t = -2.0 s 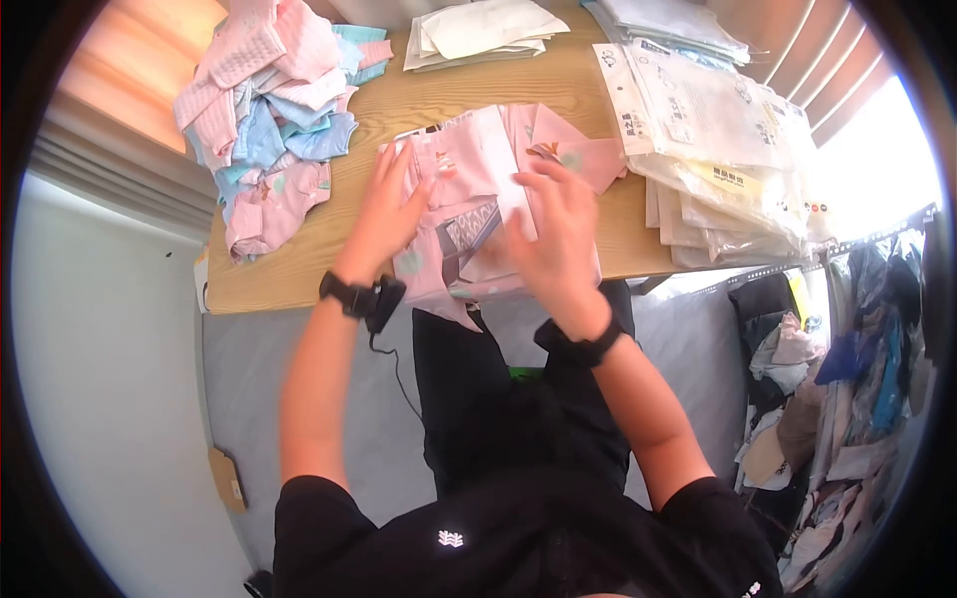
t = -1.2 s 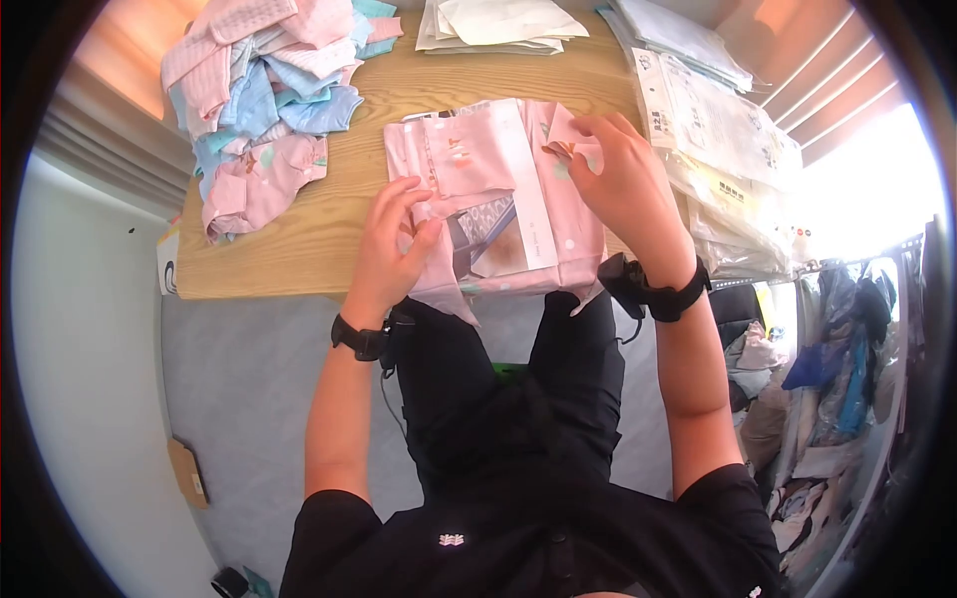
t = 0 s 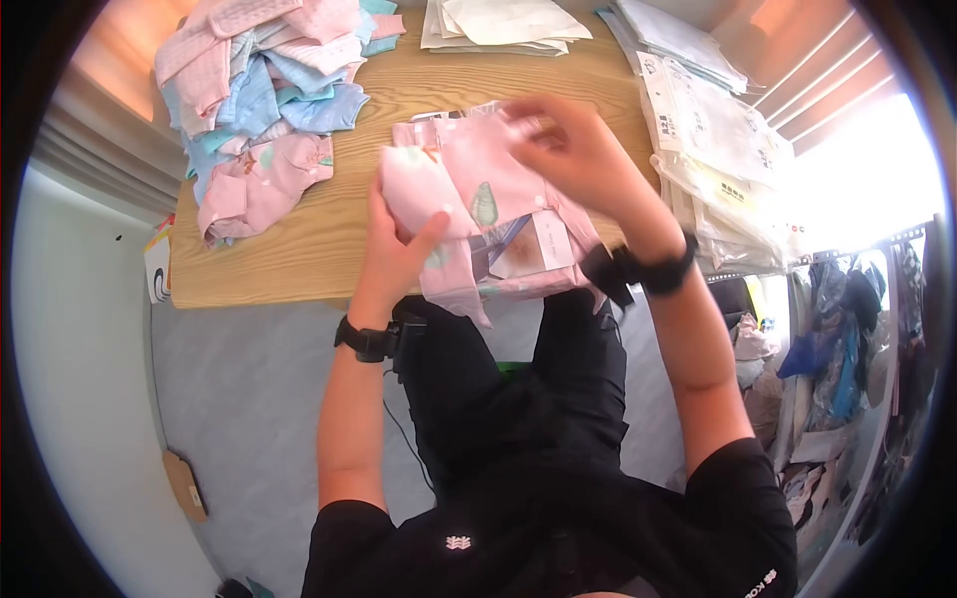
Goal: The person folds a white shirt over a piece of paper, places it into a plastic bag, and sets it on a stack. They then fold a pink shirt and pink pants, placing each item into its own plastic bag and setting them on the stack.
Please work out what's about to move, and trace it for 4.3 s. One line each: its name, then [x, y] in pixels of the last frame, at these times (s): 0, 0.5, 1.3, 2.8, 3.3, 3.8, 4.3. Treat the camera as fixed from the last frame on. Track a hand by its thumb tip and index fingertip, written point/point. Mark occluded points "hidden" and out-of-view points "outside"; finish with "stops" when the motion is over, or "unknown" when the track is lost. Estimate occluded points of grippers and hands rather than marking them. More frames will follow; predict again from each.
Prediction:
pink patterned shirt: [486, 202] [510, 200] [495, 200] [502, 215] [503, 213] [503, 212] [495, 225]
left hand: [442, 208]/[402, 164] [417, 184]/[398, 155] [372, 150]/[357, 129] [487, 212]/[491, 178] [497, 145]/[490, 125] [485, 118]/[470, 112] [387, 285]/[394, 309]
right hand: [514, 147]/[508, 111] [604, 269]/[615, 263] [565, 325]/[580, 292] [544, 332]/[545, 336] [545, 335]/[548, 338] [544, 339]/[547, 342] [555, 350]/[550, 345]

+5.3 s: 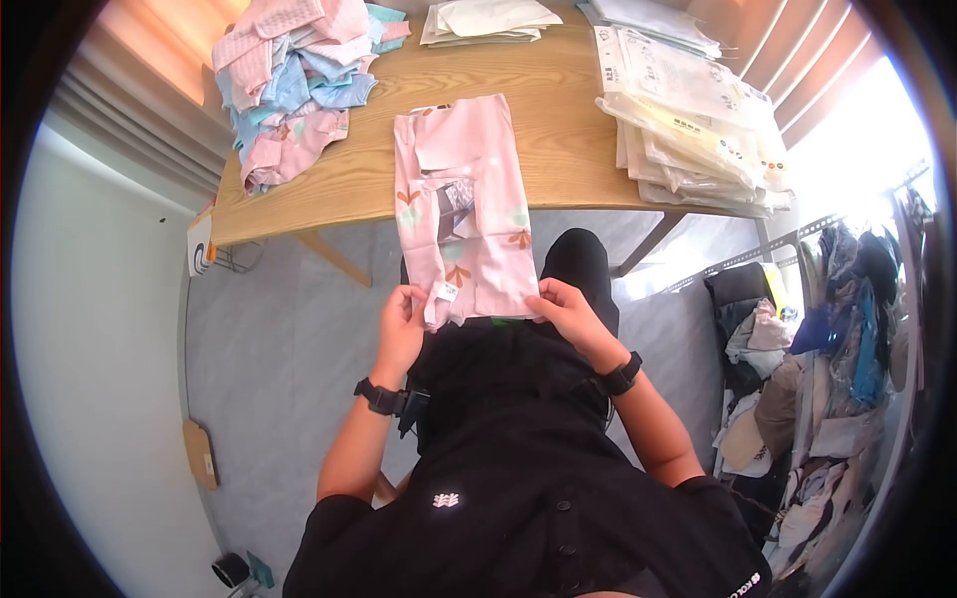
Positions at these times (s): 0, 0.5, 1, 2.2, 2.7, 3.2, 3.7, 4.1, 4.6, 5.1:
pink patterned shirt: [467, 206] [466, 214] [464, 218] [456, 174] [452, 162] [452, 167] [455, 174] [449, 161] [444, 139] [452, 101]
left hand: [431, 300]/[425, 297] [446, 338]/[444, 298] [419, 324]/[439, 304] [412, 179]/[401, 168] [433, 187]/[434, 163] [449, 181]/[429, 177] [452, 188]/[438, 175] [443, 241]/[425, 194] [424, 193]/[436, 174] [339, 148]/[330, 124]
right hand: [527, 299]/[523, 298] [528, 308]/[530, 294] [547, 315]/[528, 292] [499, 162]/[504, 157] [466, 186]/[471, 168] [459, 150]/[462, 147] [460, 129]/[466, 109] [518, 209]/[519, 163] [514, 199]/[509, 154] [512, 180]/[519, 138]

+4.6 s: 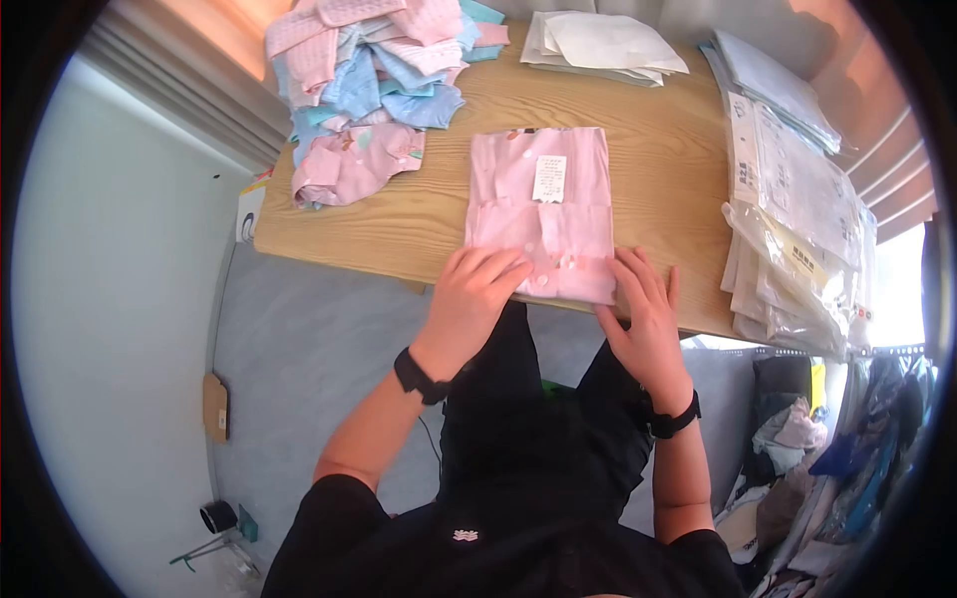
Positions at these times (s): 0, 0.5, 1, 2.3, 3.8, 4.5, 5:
pink patterned shirt: [540, 214] [558, 170] stops
pink patterned pants: [356, 161] [356, 161] [363, 170] [509, 315] [545, 279] [541, 304] [539, 176]
left hand: [506, 284]/[524, 265] [409, 185]/[400, 153] [388, 164]/[385, 163] [432, 304]/[389, 255] [306, 250]/[334, 221] [253, 288]/[295, 278] [366, 12]/[379, 31]
right hand: [605, 310]/[614, 259] [609, 288]/[630, 241] [648, 286]/[657, 261] [615, 396]/[566, 329] [785, 282]/[746, 247] [803, 304]/[770, 258] [689, 15]/[677, 21]

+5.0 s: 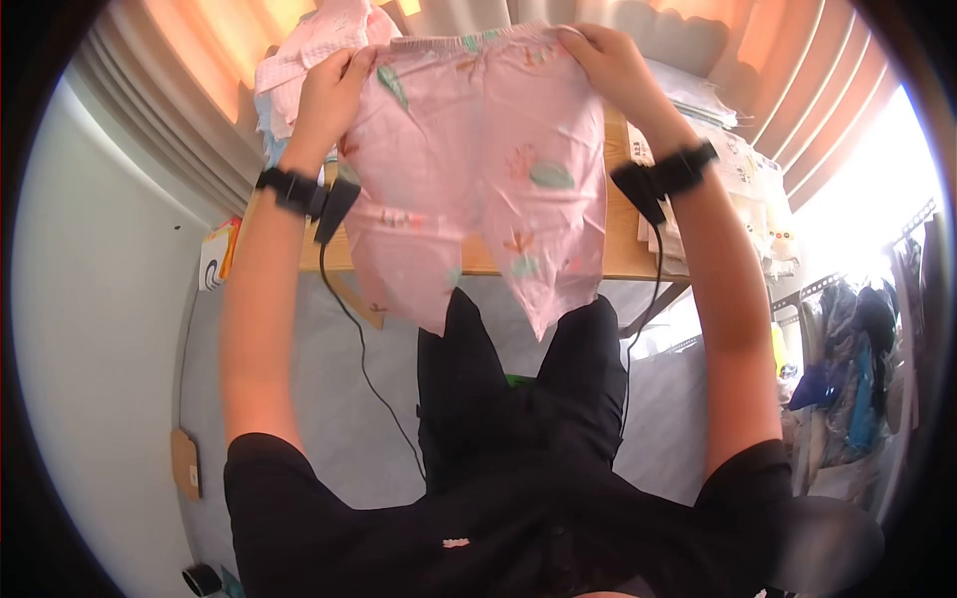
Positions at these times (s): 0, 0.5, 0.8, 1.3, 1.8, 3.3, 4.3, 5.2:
pink patterned pants: [478, 172] [485, 196] [485, 196] [481, 206] [478, 190] [450, 214] [423, 199] [460, 232]
left hand: [370, 51]/[371, 66] [373, 245]/[365, 241] [424, 290]/[417, 274] [393, 316]/[387, 307] [538, 319]/[533, 283] [414, 309]/[424, 299] [312, 238]/[311, 231] [343, 215]/[334, 209]
right hand: [560, 39]/[557, 45] [571, 262]/[581, 231] [576, 298]/[596, 278] [570, 313]/[565, 297] [542, 300]/[533, 282] [457, 140]/[463, 114] [499, 96]/[500, 102] [577, 213]/[592, 201]

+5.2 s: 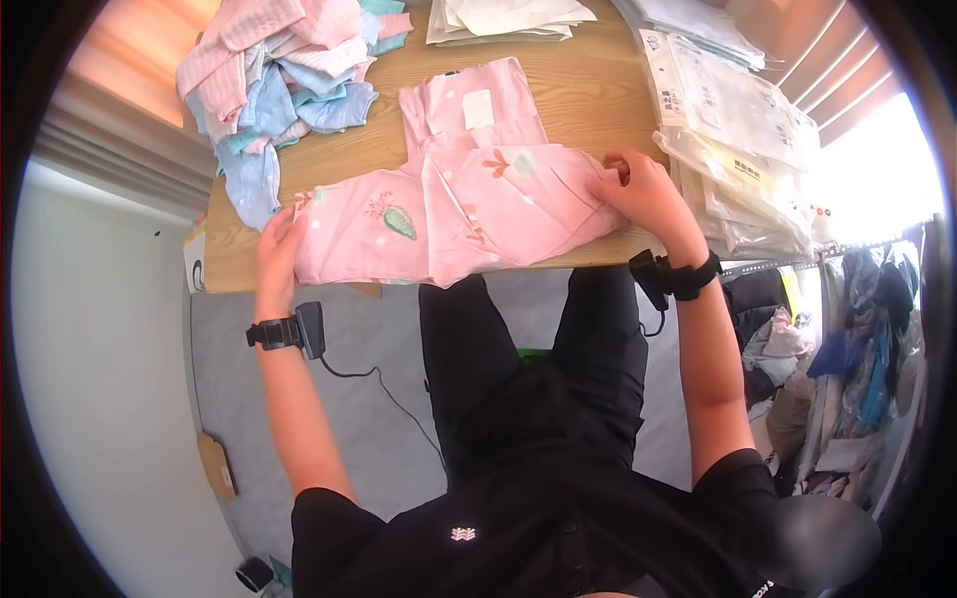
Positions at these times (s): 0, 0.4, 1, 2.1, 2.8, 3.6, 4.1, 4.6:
pink patterned pants: [449, 214] [450, 214] [450, 217] [468, 193] [363, 205] [383, 217] [394, 212] [392, 209]
left hand: [304, 219]/[294, 209] [303, 220]/[303, 209] [300, 242]/[299, 214] [343, 220]/[322, 219] [297, 222]/[320, 201] [303, 217]/[318, 208] [323, 226]/[310, 210] [323, 231]/[305, 212]
right hand: [596, 186]/[612, 165] [584, 183]/[590, 158] [576, 191]/[571, 167] [593, 196]/[626, 173] [351, 220]/[339, 155] [449, 181]/[457, 151] [675, 100]/[698, 85] [661, 116]/[690, 100]

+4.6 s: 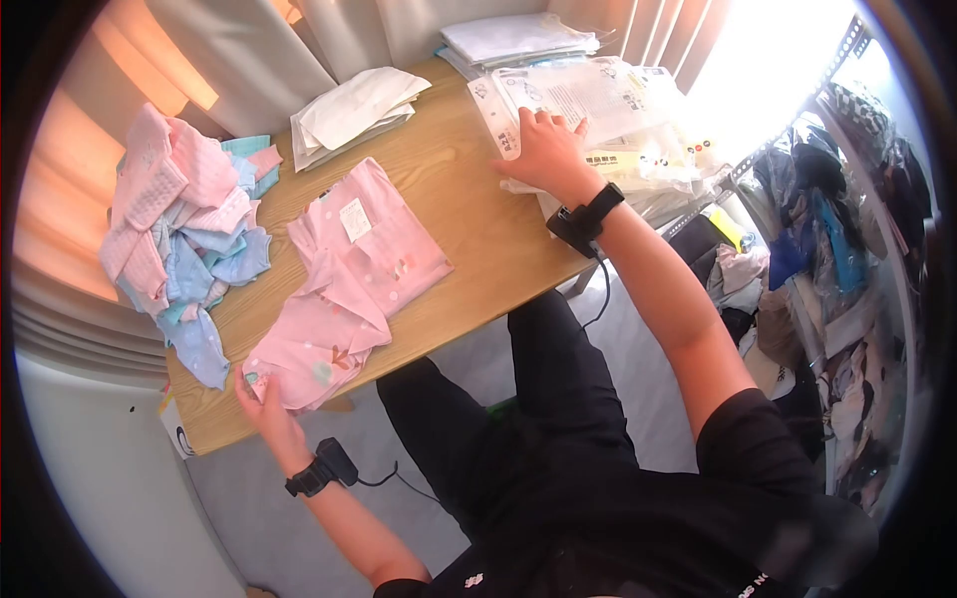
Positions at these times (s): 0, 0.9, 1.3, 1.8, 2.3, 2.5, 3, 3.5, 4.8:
pink patterned pants: [317, 336] [335, 321] [335, 321] [335, 321] [335, 321] [326, 324] [309, 331] [366, 321] [443, 438]
clear printed plastic bag: [576, 108] [359, 303] [227, 387] [252, 382] [252, 385] [251, 386] [185, 425] [272, 371] [317, 366]
left hand: [269, 375]/[249, 362] [330, 418]/[306, 385] [237, 446]/[202, 432] [311, 436]/[282, 408] [279, 425]/[273, 407] [272, 421]/[269, 407] [215, 442]/[208, 434] [272, 414]/[278, 394] [349, 445]/[345, 417]
right hand: [506, 153]/[527, 124] [398, 396]/[367, 365] [351, 427]/[343, 415] [339, 402]/[330, 407] [339, 380]/[329, 373] [327, 370]/[321, 363] [305, 334]/[301, 321] [376, 293]/[334, 290] [457, 414]/[417, 431]

